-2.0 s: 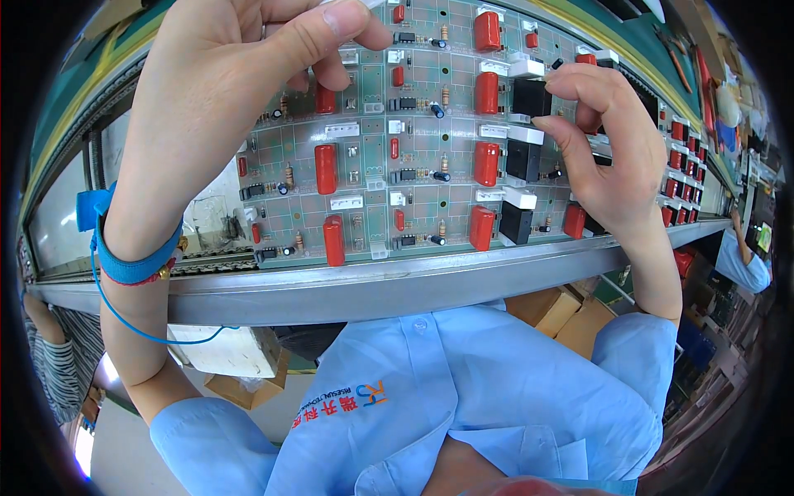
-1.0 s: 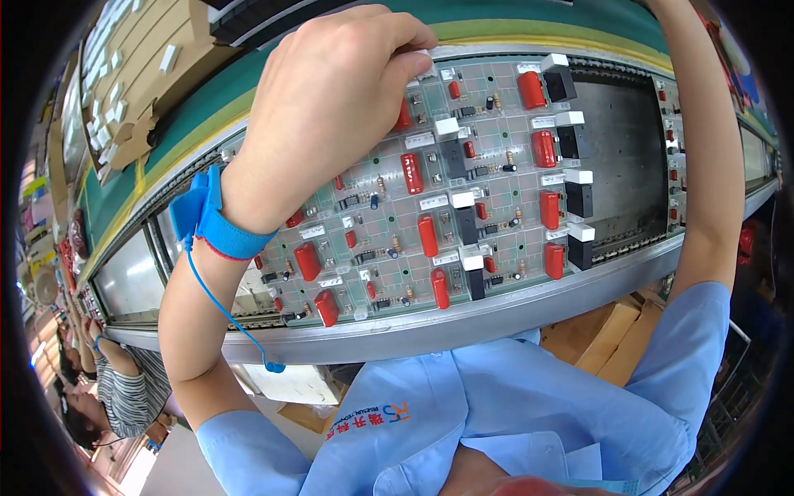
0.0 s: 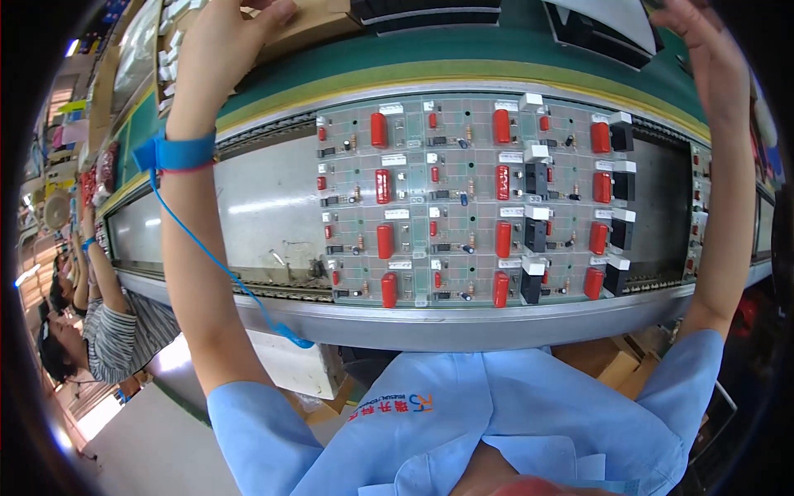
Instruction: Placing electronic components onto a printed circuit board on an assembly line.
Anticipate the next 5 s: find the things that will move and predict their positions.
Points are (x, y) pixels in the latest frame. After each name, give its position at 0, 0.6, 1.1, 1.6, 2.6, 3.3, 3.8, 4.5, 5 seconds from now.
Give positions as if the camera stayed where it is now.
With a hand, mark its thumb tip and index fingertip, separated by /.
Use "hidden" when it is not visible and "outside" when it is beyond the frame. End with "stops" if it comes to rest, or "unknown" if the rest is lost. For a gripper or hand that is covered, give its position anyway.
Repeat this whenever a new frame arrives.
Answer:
black box-shaped relay: hidden (571, 127) (580, 121) (574, 120) (583, 118) (583, 119) (564, 124) (425, 125) (419, 120)
white block component: hidden hidden hidden hidden (361, 102) (408, 96) (399, 106) (407, 102) (407, 102)
left hand: (282, 7)/outside (257, 25)/(255, 21) (261, 95)/(252, 79) (255, 117)/(252, 87) (343, 110)/(337, 98) (398, 97)/(395, 92) (435, 105)/(426, 96) (298, 137)/(303, 110) (292, 140)/(295, 115)
right hand: outside (561, 141)/(549, 108) (569, 139)/(556, 106) (569, 136)/(553, 104) (574, 152)/(562, 102) (587, 140)/(567, 110) (573, 152)/(554, 111) (465, 130)/(418, 106) (465, 127)/(414, 104)

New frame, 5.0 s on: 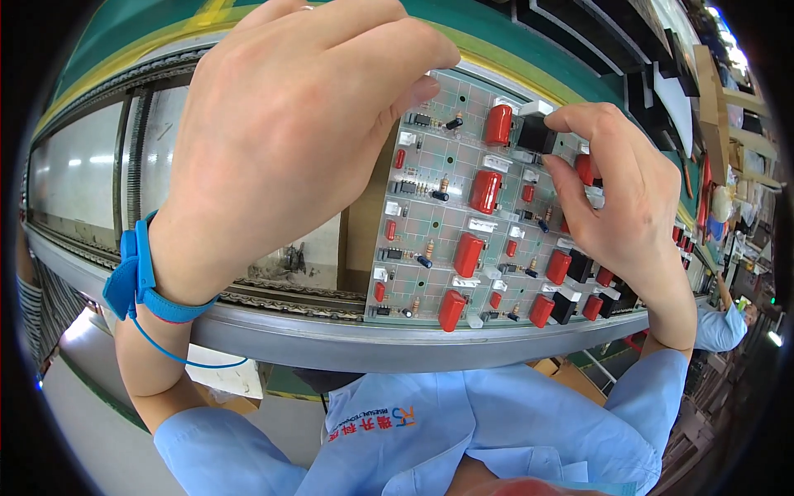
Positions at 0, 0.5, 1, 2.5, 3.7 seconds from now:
black box-shaped relay: (537, 135) (537, 138) (539, 141) (521, 132) (521, 132)
left hand: (403, 83)/(439, 53) (413, 91)/(424, 57) (404, 90)/(416, 60) outside unknown
right hand: (566, 160)/(559, 124) (567, 160)/(560, 124) (567, 162)/(559, 124) (665, 78)/(676, 58) (707, 124)/(724, 115)

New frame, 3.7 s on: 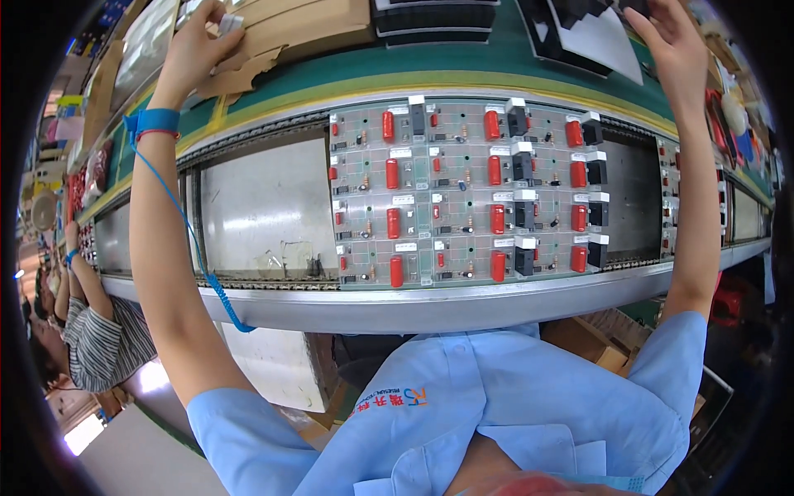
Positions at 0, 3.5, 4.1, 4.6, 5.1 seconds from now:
white block component: (231, 24) hidden (433, 141) stops
black box-shaped relay: hidden hidden (411, 167) (392, 171) (395, 173)
white block component: hidden hidden (309, 137) (310, 147) (378, 188)
black box-shaped relay: hidden hidden (466, 165) (460, 164) (500, 172)
left hand: (232, 28)/(220, 16) (427, 142)/(425, 122) (311, 149)/(324, 119) (315, 178)/(319, 144) (382, 192)/(391, 167)

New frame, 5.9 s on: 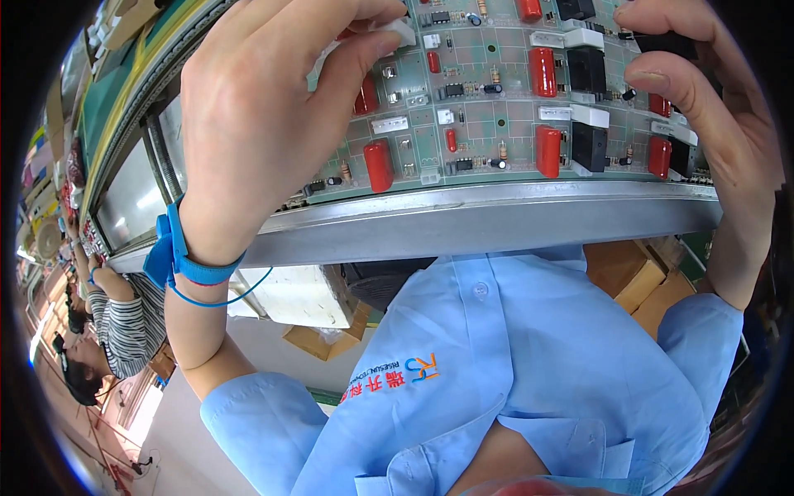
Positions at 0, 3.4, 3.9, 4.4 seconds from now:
white block component: (397, 33) (402, 113) (378, 118) (404, 114)
left hand: (370, 41)/(391, 16) (393, 129)/(379, 109) (362, 123)/(355, 107) (343, 110)/(340, 71)

